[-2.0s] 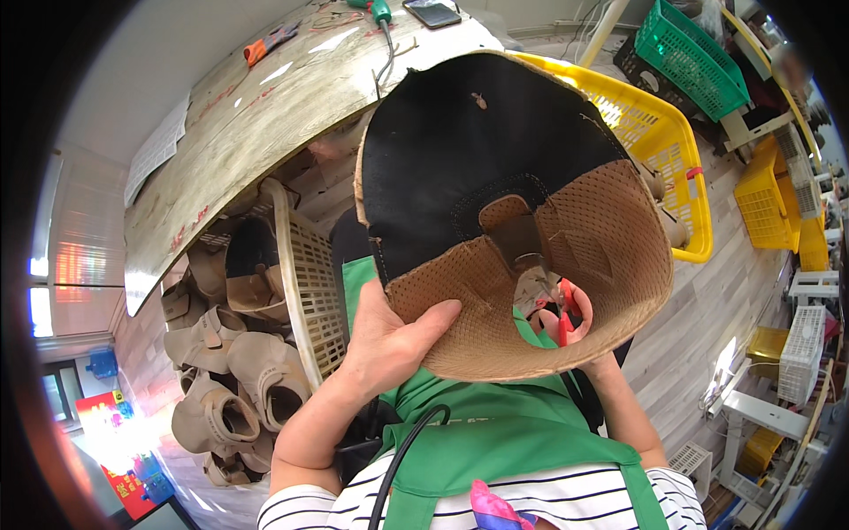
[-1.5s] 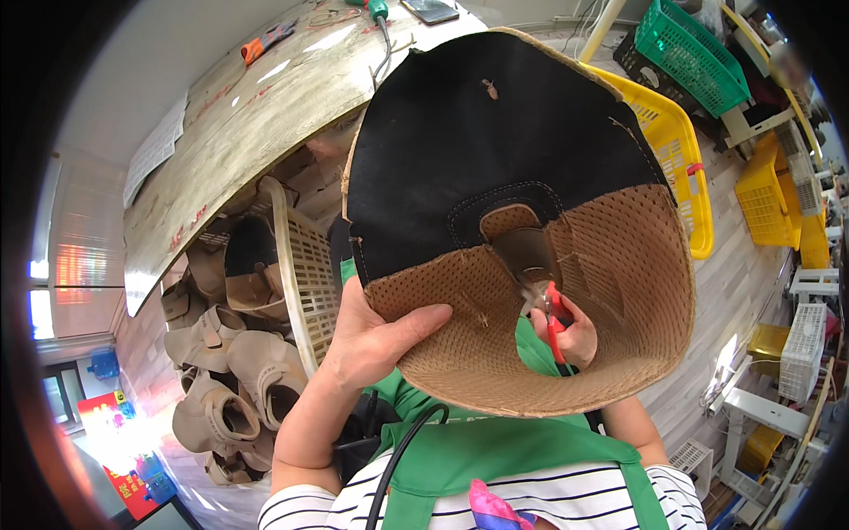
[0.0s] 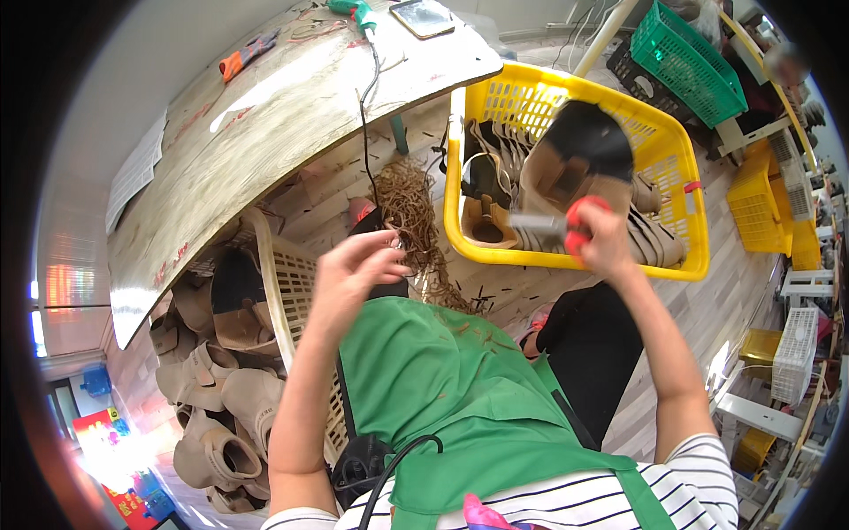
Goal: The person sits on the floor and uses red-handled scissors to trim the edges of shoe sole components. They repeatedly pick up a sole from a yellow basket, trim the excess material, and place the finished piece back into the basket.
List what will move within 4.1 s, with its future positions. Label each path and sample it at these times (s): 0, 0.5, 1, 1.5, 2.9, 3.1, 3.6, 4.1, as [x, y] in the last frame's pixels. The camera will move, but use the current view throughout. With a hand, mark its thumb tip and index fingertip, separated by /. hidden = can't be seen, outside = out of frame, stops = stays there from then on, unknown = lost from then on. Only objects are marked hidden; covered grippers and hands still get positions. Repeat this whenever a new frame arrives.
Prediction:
red-handled scissors: [568, 227] [545, 213] [591, 201] [580, 254] [542, 356] [547, 354] [540, 351] [533, 340]
tan shoe upper with black lining: [578, 166] [554, 180] [545, 188] [545, 188] hidden hidden hidden hidden
tan shoe upper with black lining: [241, 299] [241, 299] [241, 299] [120, 331] [433, 264] [439, 272] [437, 275] [443, 278]
left hand: [384, 251]/[390, 234] [253, 353]/[254, 345] [236, 330]/[206, 326] [152, 351]/[153, 350] [404, 372]/[404, 334] [405, 379]/[404, 335] [407, 386]/[401, 335] [419, 390]/[419, 341]
right hand: [572, 235]/[575, 223] [543, 210]/[542, 206] [580, 206]/[584, 194] [566, 261]/[570, 243] [540, 383]/[537, 376] [539, 382]/[526, 366] [544, 388]/[530, 360] [534, 371]/[527, 351]

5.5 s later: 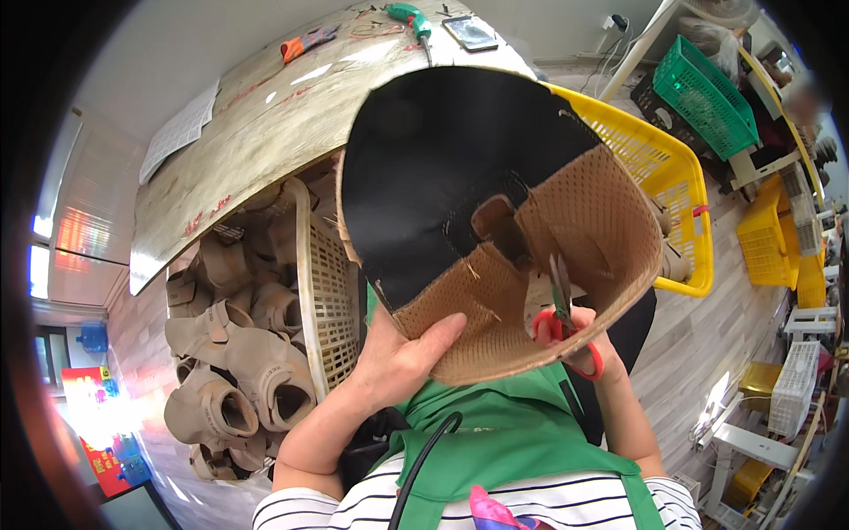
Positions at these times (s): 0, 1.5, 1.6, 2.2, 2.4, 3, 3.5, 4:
red-handled scissors: [562, 315] [536, 294] [538, 294] [545, 301] [586, 317] [603, 175] [571, 218] [585, 204]
tan shoe upper with black lining: [497, 225] [523, 235] [525, 233] [531, 230] [471, 186] [634, 120] [574, 191] [589, 188]
left hand: [461, 320]/[460, 279] [481, 320]/[483, 287] [482, 319]/[484, 285] [463, 314]/[459, 280] [419, 278]/[417, 254] [395, 219]/[401, 208] [337, 270]/[339, 265] [234, 277]/[207, 272]
right hand: [548, 344]/[549, 333] [533, 312]/[546, 285] [534, 312]/[545, 286] [532, 325]/[537, 305] [582, 318]/[585, 306] [606, 182]/[611, 175] [573, 215]/[572, 208] [585, 213]/[585, 202]

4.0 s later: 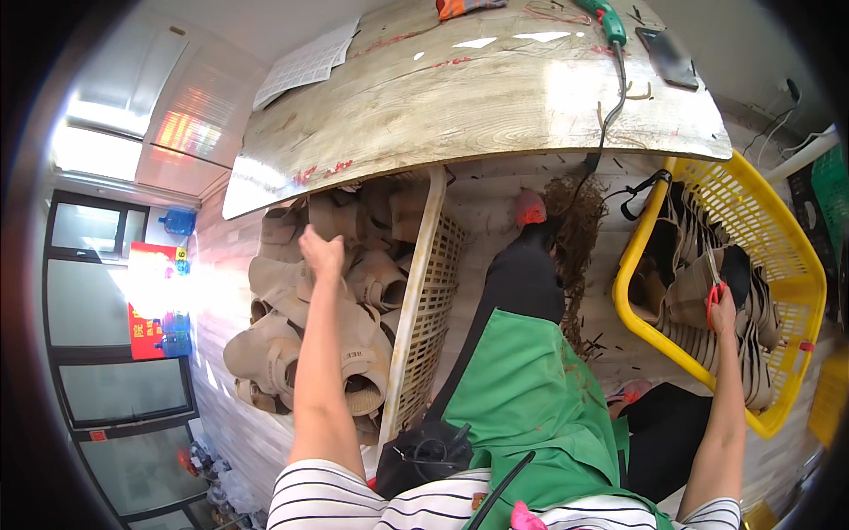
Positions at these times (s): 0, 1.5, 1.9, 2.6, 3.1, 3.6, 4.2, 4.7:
red-handled scissors: [716, 289] [703, 398] [734, 431] [640, 461] [640, 463] [642, 445] [642, 445] [639, 437]
tan shoe upper with black lining: [334, 219] [666, 357] [681, 393] [659, 483] [653, 486] [646, 490] [646, 490] [645, 471]
left hand: [339, 238]/[309, 224] [600, 450]/[642, 431] [605, 392]/[616, 363] [546, 449]/[576, 413] [549, 450]/[579, 419] [551, 470]/[585, 429] [553, 467]/[583, 436] [558, 457]/[586, 426]
right hand: [714, 299]/[718, 286] [679, 407]/[698, 402] [711, 433]/[729, 408] [617, 473]/[624, 477] [619, 474]/[621, 472] [625, 469]/[625, 453] [608, 471]/[618, 435] [617, 458]/[628, 447]

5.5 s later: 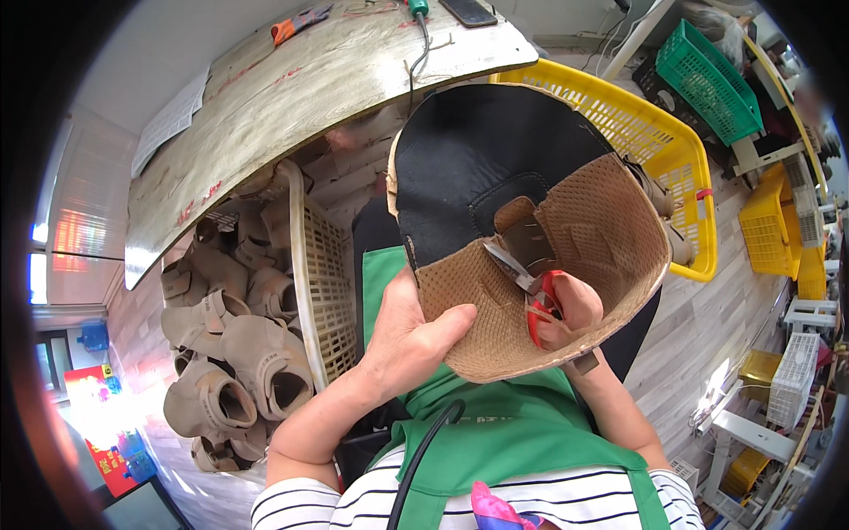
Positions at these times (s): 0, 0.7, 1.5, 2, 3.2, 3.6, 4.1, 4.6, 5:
red-handled scissors: [536, 288] [548, 306] [550, 298] [622, 290] [644, 240] [588, 221] [609, 140] [594, 187] [618, 173]
tan shoe upper with black lining: [528, 232] [520, 213] [516, 219] [496, 210] [485, 201] [547, 193] [646, 109] [584, 183] [598, 171]
left hand: [474, 306]/[483, 271] [460, 288]/[468, 264] [450, 290]/[456, 262] [419, 244]/[438, 197] [446, 231]/[459, 224] [512, 266]/[514, 253] [345, 230]/[348, 218] [291, 295]/[292, 290] [223, 337]/[208, 349]
right hand: [527, 313]/[545, 291] [547, 317]/[561, 313] [537, 316]/[550, 294] [602, 290]/[613, 288] [606, 261]/[624, 255] [549, 250]/[551, 211] [613, 144]/[616, 137] [587, 193]/[586, 181] [609, 179]/[611, 167]

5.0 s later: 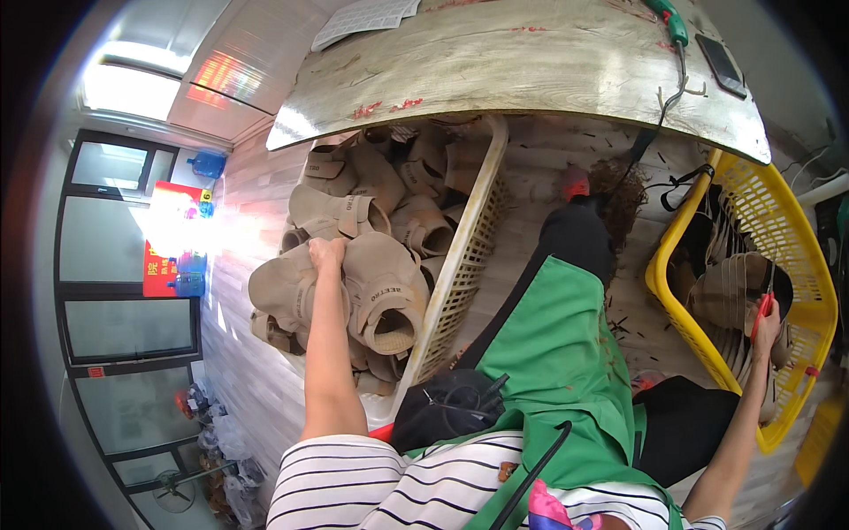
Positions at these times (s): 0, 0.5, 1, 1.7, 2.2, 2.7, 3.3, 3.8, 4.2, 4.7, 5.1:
red-handled scissors: [767, 302] [705, 345] [772, 412] [680, 396] [681, 392] [671, 368] [677, 382] [684, 397] [671, 410] [675, 404] [676, 404]
tan shoe upper with black lining: [338, 216] [447, 185] [753, 298] [698, 329] [715, 328] [715, 335] [710, 332] [701, 326] [712, 323] stops
left hand: [345, 240]/[323, 243] [419, 169]/[419, 154] [642, 314]/[641, 254] [657, 340]/[666, 317] [666, 355]/[669, 338] [660, 362]/[661, 336] [648, 356]/[639, 326] [638, 352]/[630, 316] [648, 351]/[656, 329] [647, 352]/[655, 332] [653, 352]/[661, 333]
right hand: [757, 303]/[765, 293] [663, 346]/[691, 319] [769, 421]/[759, 402] [668, 406]/[691, 404] [673, 401]/[689, 406] [657, 388]/[680, 373] [662, 394]/[673, 391] [667, 419]/[658, 405] [652, 429]/[651, 410] [667, 428]/[658, 405] [657, 424]/[657, 405]

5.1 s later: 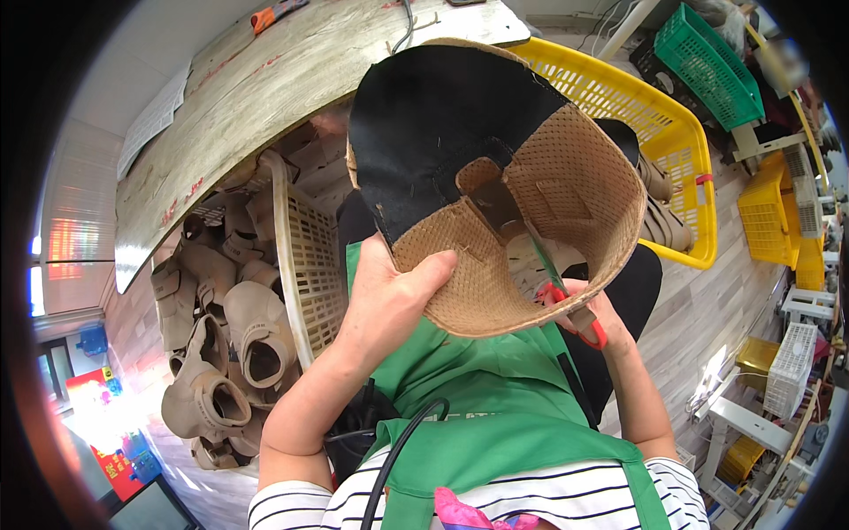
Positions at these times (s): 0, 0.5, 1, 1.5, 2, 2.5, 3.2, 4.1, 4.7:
red-handled scissors: [560, 289] [561, 285] [576, 317] [631, 142] [598, 182] [594, 150] [627, 179] [584, 203] [551, 307]
tan shoe upper with black lining: [495, 188] [494, 188] [508, 205] [676, 130] [616, 175] [594, 158] [628, 183] stops
tan shoe upper with black lining: [261, 333] [261, 333] [261, 333] [261, 333] [261, 333] [261, 333] [149, 301] [460, 167] [467, 188]
left hand: [452, 254]/[456, 234] [451, 253]/[454, 236] [453, 236]/[460, 220] [301, 210]/[308, 201] [258, 301]/[262, 297] [232, 346]/[234, 344] [206, 318]/[203, 330] [422, 247]/[413, 204] [416, 292]/[418, 244]
right hand: [553, 318]/[544, 302] [549, 319]/[554, 312] [569, 310]/[575, 283] [628, 146]/[635, 140] [589, 185]/[590, 182] [578, 162]/[571, 155] [615, 178]/[625, 173] [557, 221]/[575, 196] [548, 329]/[554, 331]

